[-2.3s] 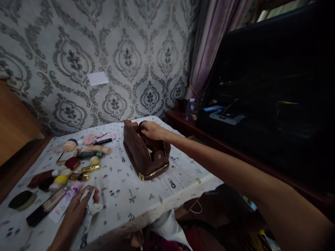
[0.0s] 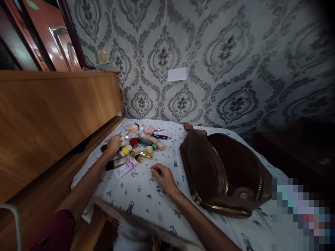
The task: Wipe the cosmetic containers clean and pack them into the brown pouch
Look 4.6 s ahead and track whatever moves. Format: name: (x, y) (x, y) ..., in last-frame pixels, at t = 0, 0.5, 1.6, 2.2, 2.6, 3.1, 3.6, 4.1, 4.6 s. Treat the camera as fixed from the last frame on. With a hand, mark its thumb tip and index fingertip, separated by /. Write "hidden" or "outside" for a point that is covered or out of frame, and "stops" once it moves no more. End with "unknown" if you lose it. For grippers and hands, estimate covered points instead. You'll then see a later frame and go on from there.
white wipe: (124, 142) (138, 141) (130, 144) (130, 150) (130, 149) (137, 156) (151, 176) (154, 176) (155, 177)
red and gold jar: (134, 142) hidden (153, 165) (149, 161) stops
small yellow-lidded jar: (125, 151) hidden hidden hidden hidden (143, 158) (154, 180) hidden hidden
left hand: (120, 140)/(122, 137) (139, 143)/(137, 140) (133, 151)/(135, 148) (129, 152)/(127, 150) (130, 149)/(127, 148) (146, 158)/(142, 154) (155, 175)/(158, 168) (156, 178)/(159, 167) (151, 183)/(159, 172)
right hand: (153, 170)/(150, 171) (153, 170)/(150, 171) (150, 171)/(152, 157) (152, 172)/(151, 160) (152, 177)/(151, 172) (147, 179)/(149, 166) (146, 188)/(147, 173) (147, 187)/(151, 183) (148, 188)/(151, 179)

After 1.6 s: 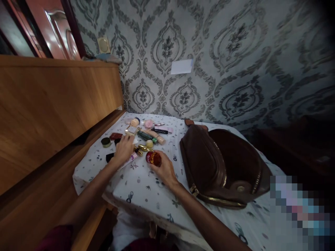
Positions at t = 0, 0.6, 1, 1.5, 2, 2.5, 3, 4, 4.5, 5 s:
white wipe: (131, 137) (130, 143) (131, 142) (138, 149) (152, 168) (154, 168) (156, 170) (146, 155) (152, 157) (151, 166)
red and gold jar: (153, 158) (150, 154) (150, 154) (150, 154) (150, 154) (150, 154) (150, 154) (150, 154) (165, 162) (157, 169)
small yellow-lidded jar: hidden hidden hidden (144, 151) (155, 172) hidden hidden (151, 167) (159, 157) (157, 154)
left hand: (134, 144)/(136, 141) (130, 145)/(128, 143) (131, 142)/(128, 141) (147, 151)/(143, 147) (155, 167)/(158, 161) (156, 170)/(159, 160) (151, 175)/(159, 165) (145, 158)/(149, 153) (153, 160)/(155, 155) (147, 170)/(153, 160)
right hand: (150, 164)/(153, 151) (152, 165)/(152, 153) (152, 170)/(151, 165) (147, 171)/(149, 159) (146, 180)/(147, 165) (147, 178)/(151, 175) (148, 179)/(151, 172) (150, 174)/(149, 165) (158, 163)/(161, 156) (152, 172)/(150, 161)

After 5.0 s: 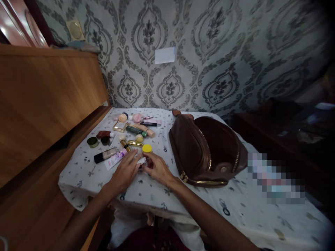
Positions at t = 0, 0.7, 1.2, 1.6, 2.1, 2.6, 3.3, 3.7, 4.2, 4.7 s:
white wipe: (141, 160) (140, 159) (133, 155) (131, 158) (132, 161) (135, 163) (137, 160) (136, 159) (129, 170) (133, 167)
red and gold jar: (148, 162) (143, 162) (138, 160) (139, 161) (141, 162) (145, 162) (144, 163) (142, 164) (137, 166) (139, 158)
left hand: (138, 164)/(143, 155) (138, 159)/(142, 157) (133, 154)/(135, 154) (130, 159)/(131, 157) (130, 161)/(133, 156) (132, 166)/(136, 160) (133, 162)/(138, 159) (133, 159)/(137, 158) (132, 158)/(133, 156) (133, 163)/(135, 157)
right hand: (143, 165)/(141, 155) (136, 167)/(136, 156) (136, 167)/(137, 153) (135, 168)/(135, 153) (137, 171)/(137, 157) (140, 169)/(142, 157) (142, 173)/(140, 157) (141, 169)/(141, 158) (141, 174)/(140, 159) (140, 167)/(142, 154)

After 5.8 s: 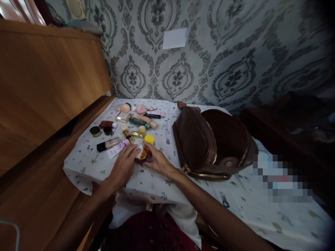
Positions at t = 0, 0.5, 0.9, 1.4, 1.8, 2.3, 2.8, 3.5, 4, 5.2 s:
white wipe: (139, 151) (150, 160) (148, 156) (139, 146) (134, 148) (133, 153) (141, 160) (140, 162) (139, 155) (138, 154)
left hand: (132, 158)/(143, 151) (144, 160)/(152, 158) (144, 157)/(145, 149) (140, 151)/(139, 148) (136, 149)/(135, 146) (137, 152)/(135, 148) (137, 161)/(143, 153) (136, 163)/(143, 152) (140, 157)/(143, 148) (137, 158)/(140, 148)
right hand: (142, 164)/(141, 142) (145, 163)/(143, 139) (143, 163)/(143, 138) (139, 165)/(140, 140) (137, 167)/(139, 143) (138, 164)/(141, 146) (140, 165)/(141, 150) (142, 161)/(140, 151) (140, 164)/(143, 152) (143, 164)/(142, 147)

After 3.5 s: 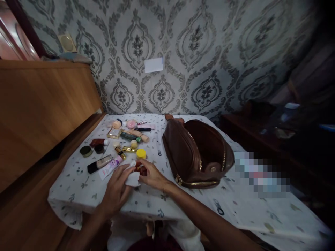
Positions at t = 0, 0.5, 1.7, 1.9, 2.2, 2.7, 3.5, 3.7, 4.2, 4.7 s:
white wipe: (133, 178) (132, 171) stops
left hand: (128, 181)/(135, 168) (132, 174)/(135, 163) (130, 175)/(132, 163) (129, 175)/(132, 164) (130, 175)/(133, 164) (131, 176)/(134, 164) (131, 175)/(133, 164) stops

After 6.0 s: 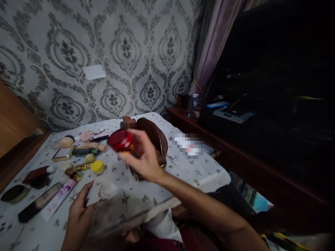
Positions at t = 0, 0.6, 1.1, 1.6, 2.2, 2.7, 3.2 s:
white wipe: (102, 191) (103, 200) stops
red and gold jar: (122, 142) (148, 148) hidden hidden hidden hidden hidden
left hand: (97, 195)/(94, 182) (96, 206)/(98, 189) stops
right hand: (118, 153)/(125, 132) (151, 159)/(151, 153) unknown

